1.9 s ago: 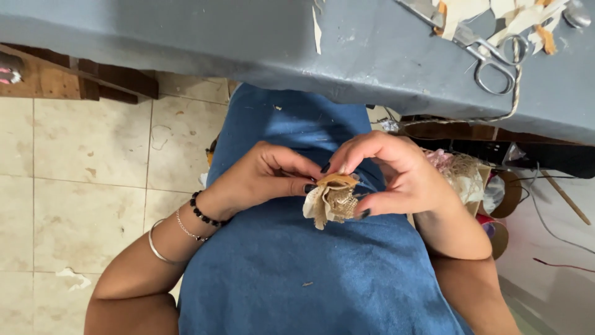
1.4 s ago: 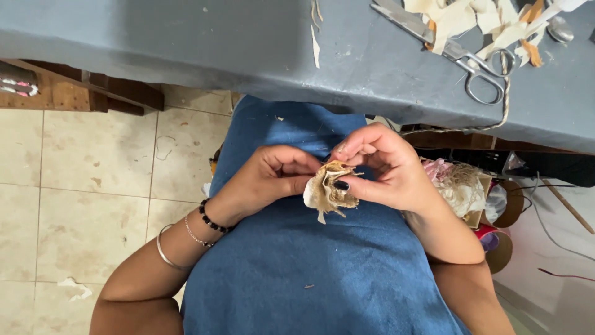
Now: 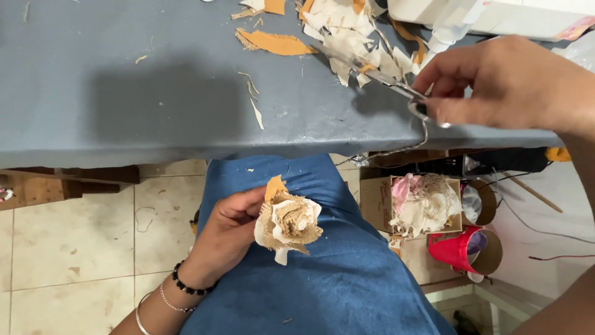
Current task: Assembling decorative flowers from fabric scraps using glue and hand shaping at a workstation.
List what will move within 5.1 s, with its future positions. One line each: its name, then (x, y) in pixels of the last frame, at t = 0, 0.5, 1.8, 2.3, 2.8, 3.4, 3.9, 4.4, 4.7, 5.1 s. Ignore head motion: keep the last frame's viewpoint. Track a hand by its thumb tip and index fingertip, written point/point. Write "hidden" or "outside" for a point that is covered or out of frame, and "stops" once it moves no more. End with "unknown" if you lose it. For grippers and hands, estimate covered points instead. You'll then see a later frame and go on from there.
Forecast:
burlap and cream fabric flower: (288, 221) (285, 217) (303, 135) (302, 135) (304, 134) (305, 135) (305, 134) (299, 137) (280, 132) outside
silver metal scissors: (383, 79) (388, 39) (308, 91) (308, 90) (310, 88) (302, 91) (308, 87) (327, 61) (310, 29) (317, 28)
left hand: (276, 221)/(285, 189) (274, 218)/(283, 188) (282, 149)/(286, 114) (284, 146)/(291, 114) (286, 145)/(292, 114) (286, 148)/(292, 114) (285, 146)/(292, 114) (280, 147)/(285, 114) (264, 149)/(263, 107) outside
right hand: (431, 111)/(424, 96) (430, 87)/(383, 93) (332, 150)/(326, 132) (328, 145)/(326, 133) (332, 144)/(331, 135) (321, 159)/(320, 144) (331, 149)/(327, 137) (335, 109)/(342, 101) (357, 42)/(356, 36) outside

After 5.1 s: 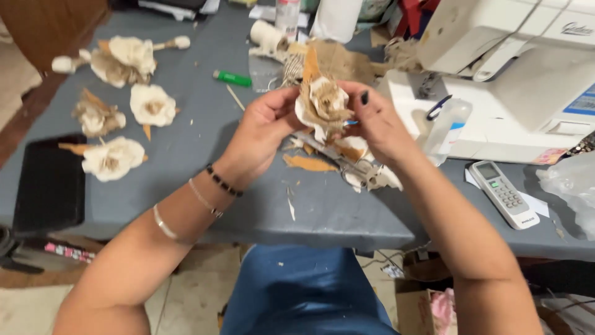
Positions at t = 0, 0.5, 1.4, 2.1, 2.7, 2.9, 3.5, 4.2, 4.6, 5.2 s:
burlap and cream fabric flower: (323, 102) (326, 107) (325, 113) (320, 111) (314, 118) (311, 121) (314, 119) (314, 120) (315, 115) (303, 97)
left hand: (313, 112)/(312, 86) (316, 115)/(320, 99) (307, 113)/(311, 99) (317, 128)/(316, 89) (310, 127)/(321, 99) (311, 128)/(322, 105) (304, 123)/(319, 101) (302, 127)/(320, 101) (302, 120)/(320, 95) (289, 88)/(302, 77)
right hand: (355, 91)/(332, 85) (334, 119)/(337, 92) (339, 124)/(342, 101) (324, 122)/(338, 89) (330, 119)/(330, 106) (327, 119)/(327, 113) (333, 113)/(332, 106) (345, 102)/(347, 102) (342, 105)/(345, 107) (357, 176)/(351, 155)

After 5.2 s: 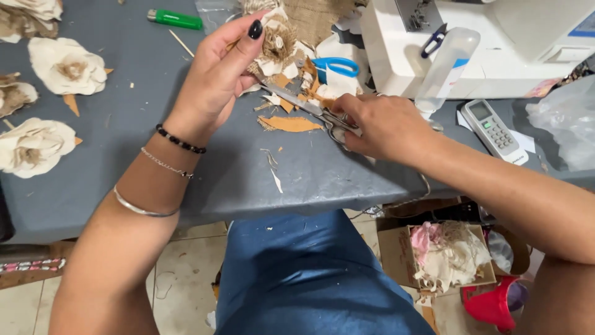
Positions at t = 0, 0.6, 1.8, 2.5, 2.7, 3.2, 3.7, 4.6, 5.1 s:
burlap and cream fabric flower: (275, 42) (237, 17) (240, 25) (257, 42) (268, 58) (268, 63) (277, 75) (303, 63) (294, 66)
silver metal scissors: (321, 114) (337, 77) (333, 56) (330, 136) stops
left hand: (257, 31)/(271, 13) outside (235, 18)/(242, 39) (209, 2)/(261, 3) (223, 13)/(280, 18) (222, 17)/(280, 21) (237, 19)/(278, 20) (283, 74)/(284, 37) (284, 74)/(283, 38)
right hand: (347, 135)/(338, 110) (359, 114)/(380, 89) (350, 85)/(392, 72) (331, 109)/(331, 103) (291, 62)/(284, 63) (287, 66)/(286, 64) (295, 96)/(291, 39) (311, 79)/(311, 51) (341, 49)/(335, 38)

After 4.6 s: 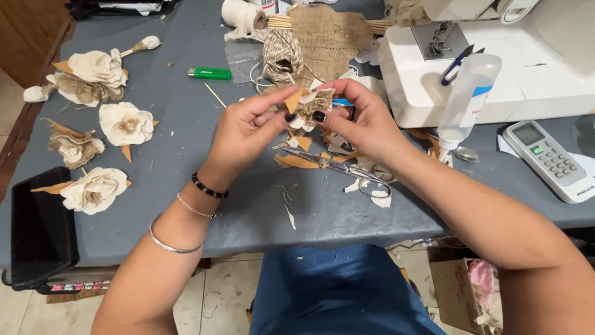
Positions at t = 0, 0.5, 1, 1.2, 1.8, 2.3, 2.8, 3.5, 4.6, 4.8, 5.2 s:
burlap and cream fabric flower: (311, 106) (299, 112) (305, 145) (303, 144) (301, 163) (301, 162) (299, 160) (321, 119) (287, 185) (218, 174) (184, 174)
left hand: (289, 120)/(289, 86) (289, 119)/(287, 88) (294, 142)/(301, 120) (290, 142)/(294, 123) (288, 159)/(293, 145) (293, 158)/(294, 143) (290, 156)/(290, 140) (286, 138)/(298, 97) (263, 200)/(265, 177) (211, 182)/(202, 160) (177, 182)/(155, 155)
right hand: (321, 120)/(321, 93) (342, 93)/(336, 83) (323, 111)/(322, 103) (321, 126)/(322, 112) (324, 149)/(318, 141) (321, 145)/(320, 140) (324, 143)/(315, 129) (325, 134)/(321, 122) (310, 180)/(299, 163) (304, 179)/(291, 167) (302, 182)/(290, 171)

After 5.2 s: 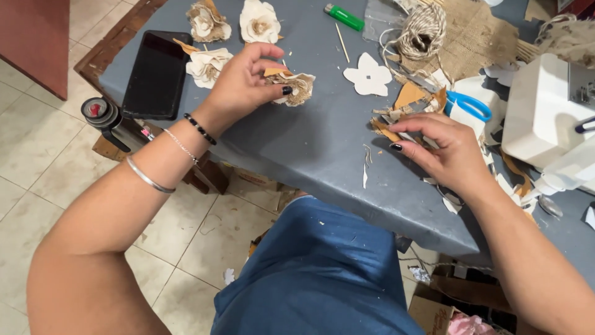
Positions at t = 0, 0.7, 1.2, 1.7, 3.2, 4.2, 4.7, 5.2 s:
burlap and cream fabric flower: (291, 87) (286, 78) stops
silver metal scissors: (414, 141) (414, 141) (417, 150) (442, 136) (480, 139) stops
orange fabric leaf: (387, 131) (387, 131) (387, 131) (409, 138) (473, 88) (447, 99) (434, 108) (431, 114)
left hand: (286, 90)/(280, 57) (279, 80)/(284, 47) (368, 138)/(368, 145) (395, 130)/(382, 141) (423, 39)/(420, 41) (444, 100)/(442, 84) (443, 115)/(451, 83) (442, 109)/(443, 98)
right hand: (399, 144)/(393, 129) (450, 102)/(450, 95) (431, 172)/(429, 138) (453, 157)/(453, 128) (496, 95)/(493, 86) (446, 113)/(451, 111) (449, 115)/(459, 97) (454, 112)/(470, 94)

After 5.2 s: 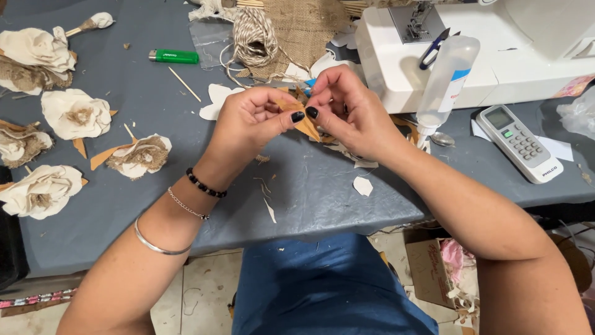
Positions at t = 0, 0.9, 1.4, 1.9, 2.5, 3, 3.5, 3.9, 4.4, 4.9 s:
orange fabric leaf: (299, 119) (284, 112) (285, 113) (289, 117) (405, 160) (419, 144) (365, 136) (368, 143) stops
translucent glue bottle: (446, 84) (446, 84) (446, 84) (450, 90) (489, 136) outside (476, 165) (466, 177) (488, 190) (462, 185)
left hand: (301, 115)/(299, 102) (302, 118)/(302, 102) (291, 117)/(296, 105) (293, 119)/(297, 109) (382, 152)/(404, 156) (408, 144)/(419, 144) (373, 140)/(381, 134) (366, 139)/(377, 134) stops
right hand: (312, 113)/(314, 91) (305, 120)/(308, 94) (391, 67)/(396, 55) (445, 92)/(457, 85) (487, 146)/(516, 116) outside (484, 188)/(500, 145) (460, 200)/(497, 158) (476, 211)/(519, 171) (443, 201)/(487, 164)

